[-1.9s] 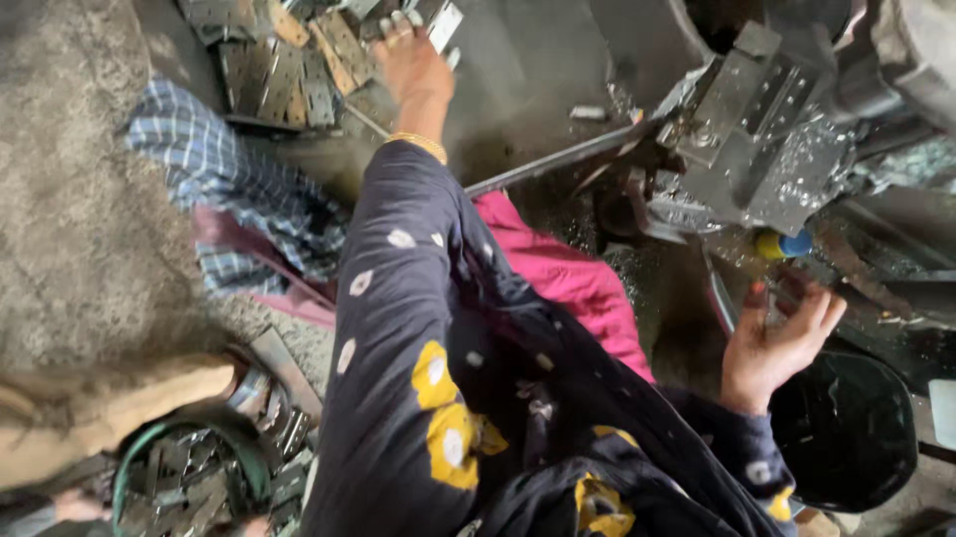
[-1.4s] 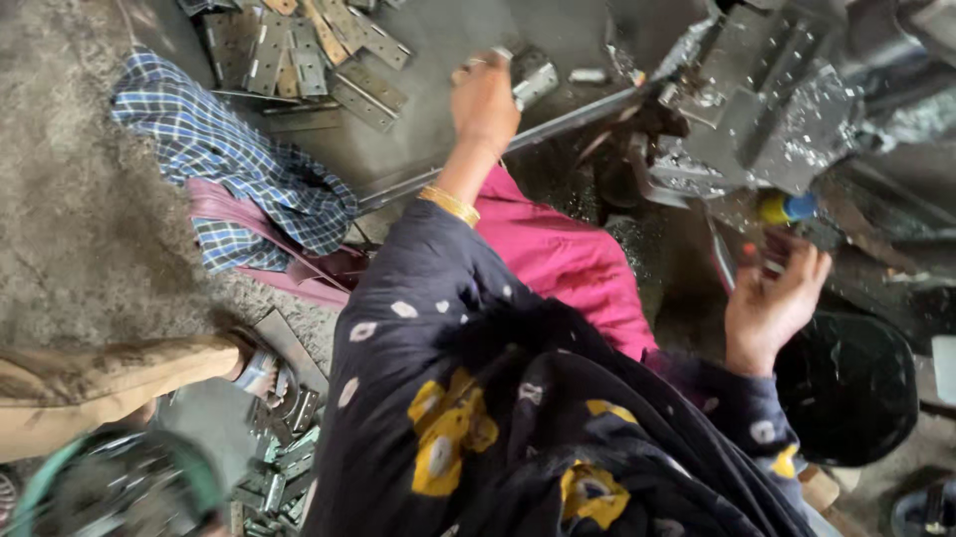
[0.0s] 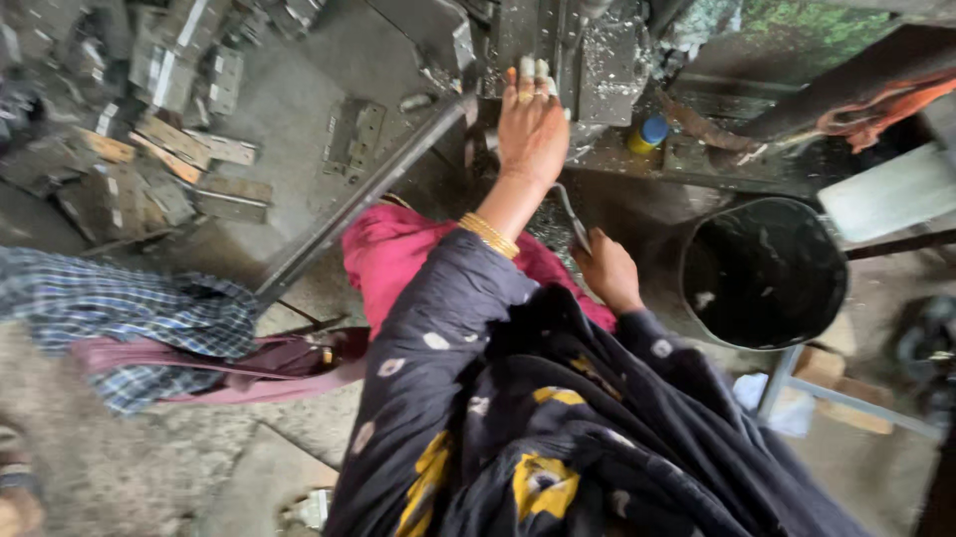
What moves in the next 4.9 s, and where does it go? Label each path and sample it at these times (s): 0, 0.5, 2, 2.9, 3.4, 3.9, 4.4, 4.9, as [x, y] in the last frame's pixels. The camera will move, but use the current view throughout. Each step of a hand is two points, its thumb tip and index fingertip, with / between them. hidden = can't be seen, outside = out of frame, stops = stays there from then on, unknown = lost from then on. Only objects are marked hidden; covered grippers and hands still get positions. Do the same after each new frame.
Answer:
bent metal lever handle: [575, 224] [581, 229] [586, 208] [583, 203] [578, 230] [572, 223] [576, 220] [581, 209]
steel hinge: [541, 72] [543, 69] [564, 73] [545, 76] [542, 55] [535, 35] hidden hidden
left hand: [558, 113]/[546, 81] [554, 104]/[552, 77] [592, 87]/[579, 77] [565, 114]/[552, 81] [554, 86]/[550, 53] [558, 74]/[552, 41] [355, 157]/[327, 139] [363, 152]/[341, 142]
right hand: [574, 241]/[593, 240] [578, 244]/[597, 243] [596, 217]/[619, 201] [583, 235]/[602, 227] [577, 243]/[595, 231] [581, 251]/[597, 240] [596, 210]/[614, 190] [585, 229]/[611, 205]

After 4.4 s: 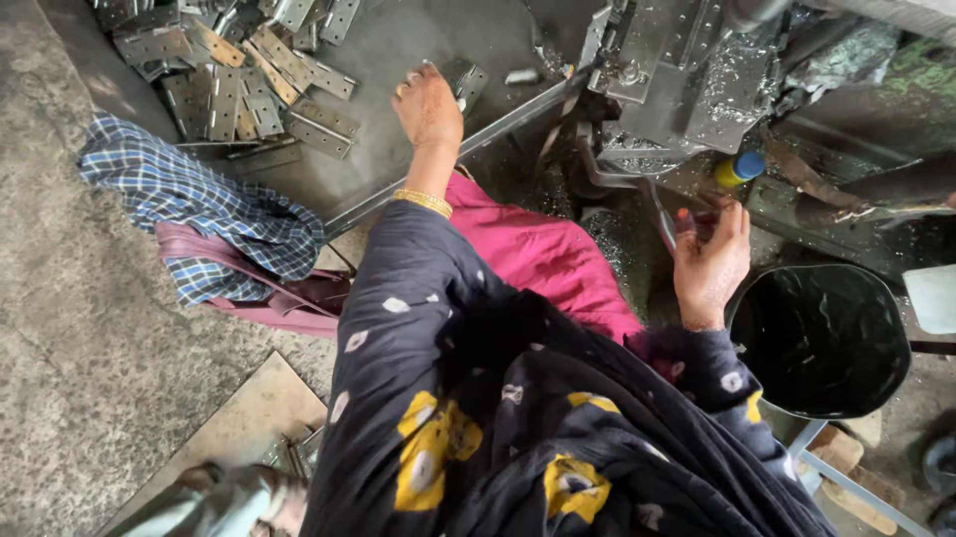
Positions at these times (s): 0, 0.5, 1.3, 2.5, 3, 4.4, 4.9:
bent metal lever handle: [662, 216] [668, 207] [658, 209] [654, 229] [660, 231] [683, 211] [670, 209]
steel hinge: [469, 88] [469, 88] [467, 76] [680, 61] [689, 54] [725, 66] [687, 79]
left hand: [448, 95]/[426, 68] [455, 92]/[436, 76] [465, 94]/[452, 64] [676, 112]/[669, 74] [672, 92]/[675, 78] [724, 79]/[720, 68] [681, 129]/[665, 101]
right hand: [688, 212]/[714, 195] [665, 229]/[701, 211] [662, 230]/[698, 212] [651, 248]/[670, 254] [646, 251]/[665, 261] [697, 212]/[734, 186] [667, 231]/[699, 207]

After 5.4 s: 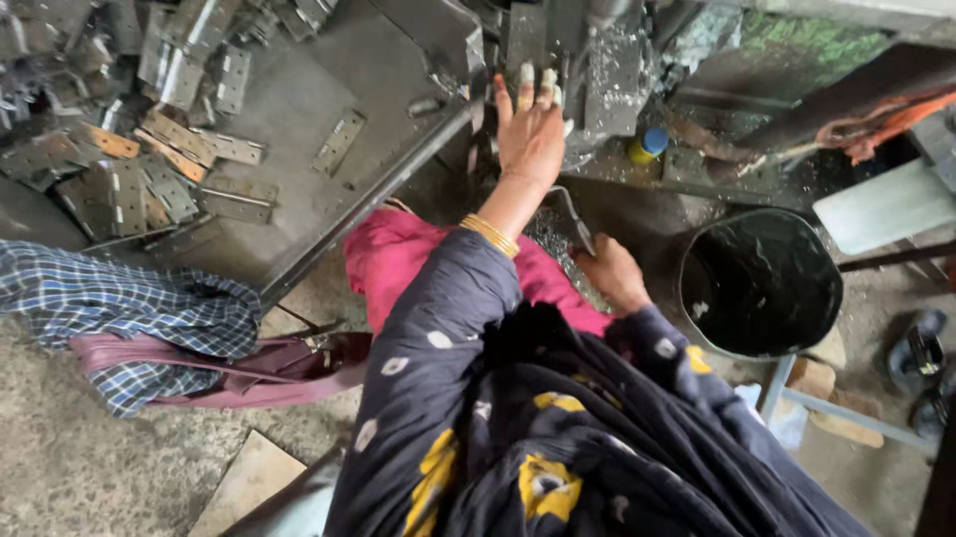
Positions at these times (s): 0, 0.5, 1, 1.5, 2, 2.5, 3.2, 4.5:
bent metal lever handle: [578, 224] [580, 210] [569, 211] [578, 212] [578, 212] [583, 204] [578, 207] [581, 218]
steel hinge: [539, 84] [540, 67] [535, 36] hidden hidden hidden hidden hidden
steel hinge: [339, 142] [339, 142] [339, 142] [328, 132] [356, 134] [377, 117] [539, 102] [542, 69]
left hand: [563, 123]/[555, 92] [551, 100]/[547, 83] [552, 88]/[546, 59] [364, 144]/[362, 138] [360, 141]/[354, 139] [369, 127]/[371, 118] [561, 140]/[547, 115] [557, 99]/[555, 72]
right hand: [578, 256]/[596, 256] [578, 240]/[593, 251] [576, 245]/[587, 249] [601, 206]/[623, 195] [602, 207]/[617, 194] [595, 222]/[623, 203] [572, 235]/[596, 227] [584, 245]/[611, 235]

